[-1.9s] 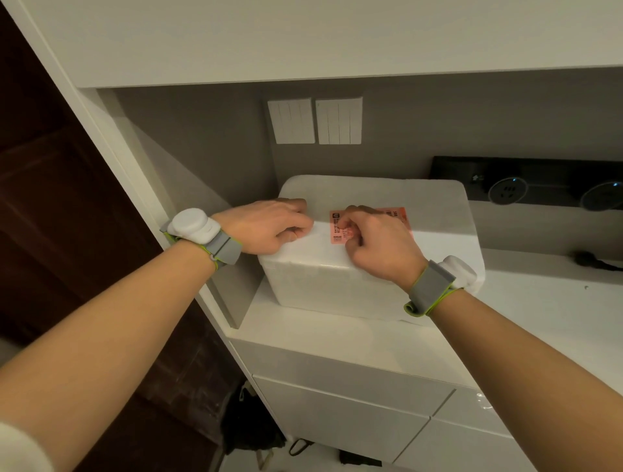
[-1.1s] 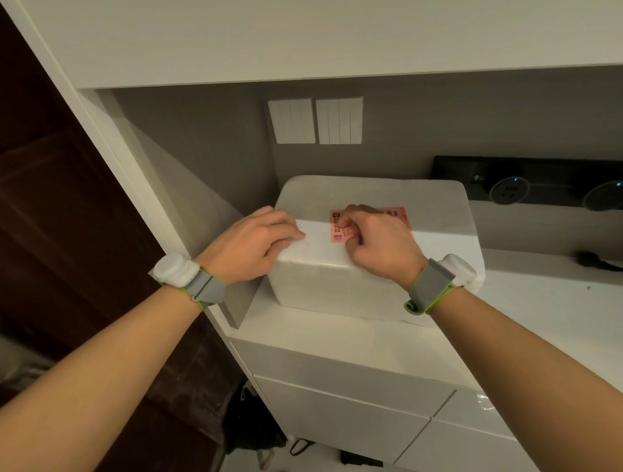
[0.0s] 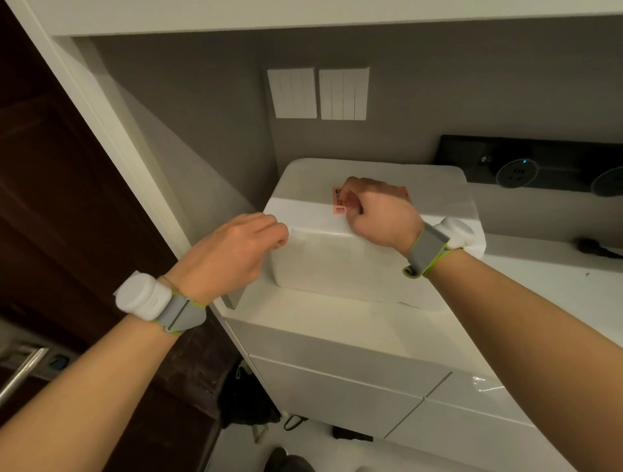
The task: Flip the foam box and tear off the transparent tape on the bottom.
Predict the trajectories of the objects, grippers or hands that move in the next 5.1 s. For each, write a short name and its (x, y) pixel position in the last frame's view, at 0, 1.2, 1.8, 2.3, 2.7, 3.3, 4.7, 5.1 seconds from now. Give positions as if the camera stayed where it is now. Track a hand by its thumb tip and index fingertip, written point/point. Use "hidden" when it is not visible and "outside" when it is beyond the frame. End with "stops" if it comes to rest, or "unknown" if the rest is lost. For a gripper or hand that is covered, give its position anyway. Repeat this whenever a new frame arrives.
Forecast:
white foam box with orange label: (372, 232) (372, 232) (372, 232) (372, 232) (372, 232) (372, 232) (363, 227) (361, 223)
transparent tape strip: (286, 241) (396, 350) (443, 357) (454, 360) (454, 368) (459, 378) (443, 378) (443, 378)
left hand: (254, 246)/(272, 249) (394, 323)/(401, 320) (428, 335)/(437, 319) (436, 338)/(445, 321) (428, 337)/(440, 325) (423, 385)/(453, 339) (295, 198)/(309, 169) (292, 211)/(301, 180)
right hand: (356, 206)/(346, 198) (412, 374)/(406, 381) (460, 385)/(468, 388) (468, 386)/(477, 392) (468, 385)/(478, 391) (468, 390)/(476, 399) (359, 234)/(348, 210) (341, 242)/(330, 210)

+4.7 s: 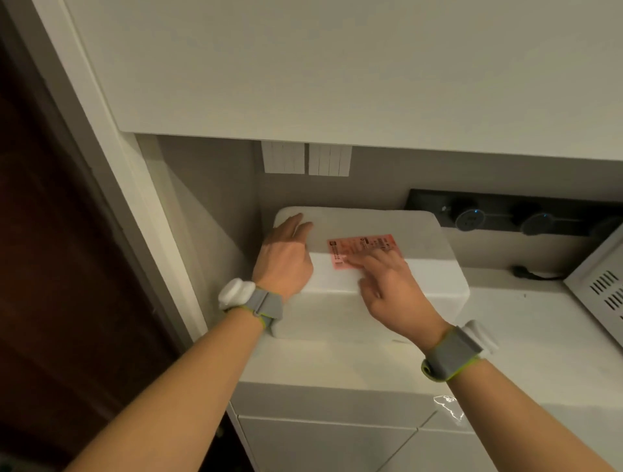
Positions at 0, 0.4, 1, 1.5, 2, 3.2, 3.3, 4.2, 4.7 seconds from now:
transparent tape strip: hidden hidden hidden hidden (320, 285) (329, 272) (330, 272) (370, 308) (414, 331)
left hand: (298, 251)/(307, 222) (298, 263)/(303, 233) (300, 267)/(304, 235) (299, 267)/(304, 236) (299, 262)/(303, 234) (301, 250)/(304, 222) (302, 247)/(305, 222) (310, 245)/(318, 226) (416, 340)/(420, 335)
right hand: (366, 283)/(352, 261) (353, 292)/(337, 262) (348, 298)/(330, 284) (348, 299)/(333, 275) (347, 296)/(320, 282) (359, 268)/(341, 267) (363, 269)/(341, 268) (402, 310)/(372, 296) (446, 321)/(412, 299)

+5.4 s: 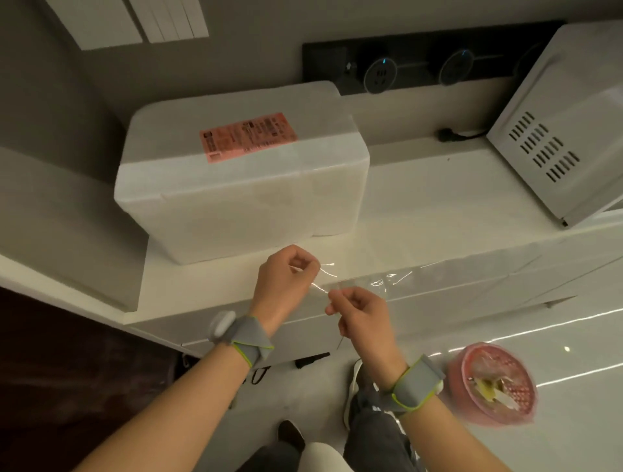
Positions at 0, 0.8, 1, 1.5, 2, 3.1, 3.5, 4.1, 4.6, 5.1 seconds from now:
white foam box with orange label: (246, 175) (246, 175) (246, 175) (246, 175) (246, 175) (246, 175) (246, 167) stops
transparent tape strip: (322, 279) (336, 275) (335, 275) (336, 282) (341, 284) (345, 292) (345, 292) hidden hidden hidden
left hand: (314, 265)/(315, 265) (323, 264)/(320, 262) (323, 263)/(320, 261) (316, 271)/(320, 252) (309, 306)/(333, 259) (165, 143)/(192, 125) (180, 148)/(187, 113) (178, 163)/(182, 120) (178, 169)/(179, 125) (182, 156)/(188, 116)
right hand: (333, 291)/(331, 302) (347, 287)/(343, 302) (347, 287)/(341, 305) (347, 286)/(342, 304) (346, 288)/(342, 307) (292, 176)/(285, 181) (288, 167)/(272, 141) (265, 200)/(266, 176) (270, 230)/(270, 194) (252, 219)/(277, 166)

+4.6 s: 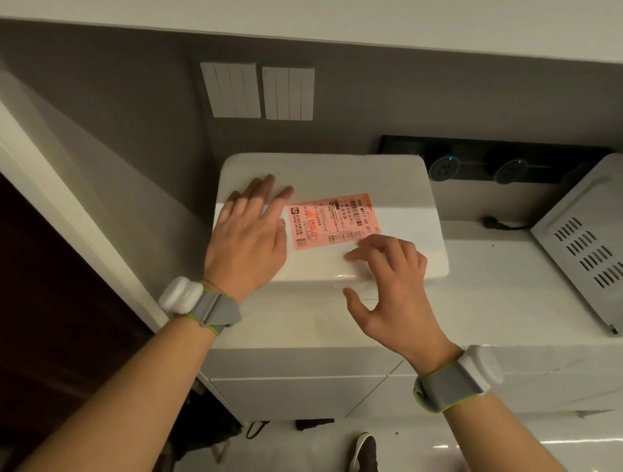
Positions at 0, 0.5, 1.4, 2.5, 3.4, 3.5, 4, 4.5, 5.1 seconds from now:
left hand: (276, 222)/(285, 187) (280, 212)/(290, 180) (281, 196)/(292, 175) stops
right hand: (347, 289)/(351, 257) (328, 275)/(357, 233) (323, 262)/(357, 233) (331, 255)/(352, 233) (345, 259)/(351, 259) (342, 260)/(348, 259) (341, 262)/(346, 262) (339, 262)/(346, 264) (335, 257)/(349, 260)

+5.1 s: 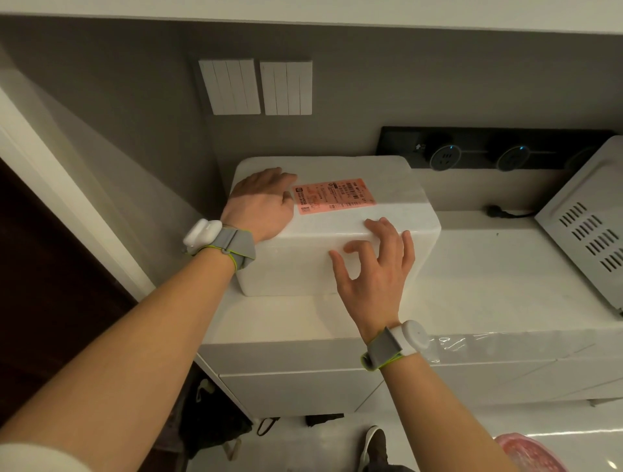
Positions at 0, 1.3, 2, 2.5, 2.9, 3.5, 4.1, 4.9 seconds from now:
transparent tape strip: (343, 248) (350, 252) (367, 206) (405, 159) (373, 249) (378, 334) (376, 348) (366, 342)
left hand: (284, 191)/(294, 171) (284, 191)/(293, 170) (290, 199)/(294, 177) (323, 193)/(324, 200) (368, 248)/(393, 238) (367, 329)/(393, 300) (365, 328)/(367, 312) (352, 323)/(357, 300)
right hand: (339, 248)/(353, 251) (348, 255)/(354, 259) (364, 211)/(367, 187) (398, 164)/(404, 155) (390, 262)/(392, 249) (380, 323)/(385, 318) (386, 369)/(384, 367) (373, 363)/(373, 364)

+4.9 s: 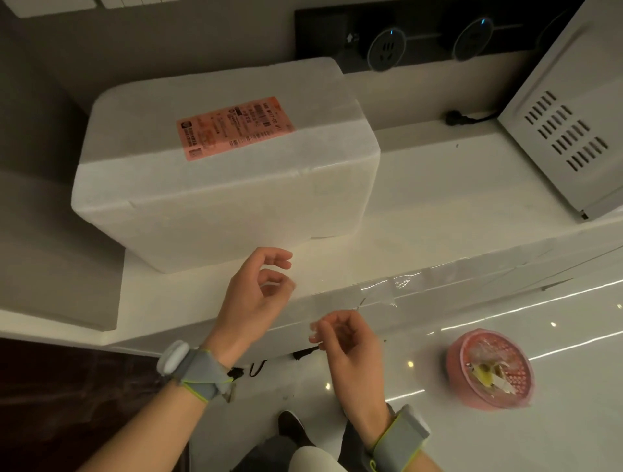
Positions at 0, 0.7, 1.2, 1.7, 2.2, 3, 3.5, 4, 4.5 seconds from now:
transparent tape strip: (303, 309) (291, 303) (290, 308) (290, 313) (296, 316) (288, 318) hidden hidden hidden
left hand: (291, 284)/(292, 258) (277, 271)/(282, 256) (278, 271)/(286, 260) (274, 303)/(287, 277) (284, 309)/(291, 265) (242, 129)/(248, 92) (251, 157)/(252, 118) (253, 168)/(252, 125) (249, 157)/(253, 117)
right hand: (321, 323)/(320, 325) (313, 311)/(309, 315) (308, 315)/(306, 316) (310, 315)/(306, 316) (312, 318)/(308, 321) (367, 149)/(345, 126) (344, 187)/(344, 152) (348, 201)/(342, 180) (313, 211)/(340, 164)

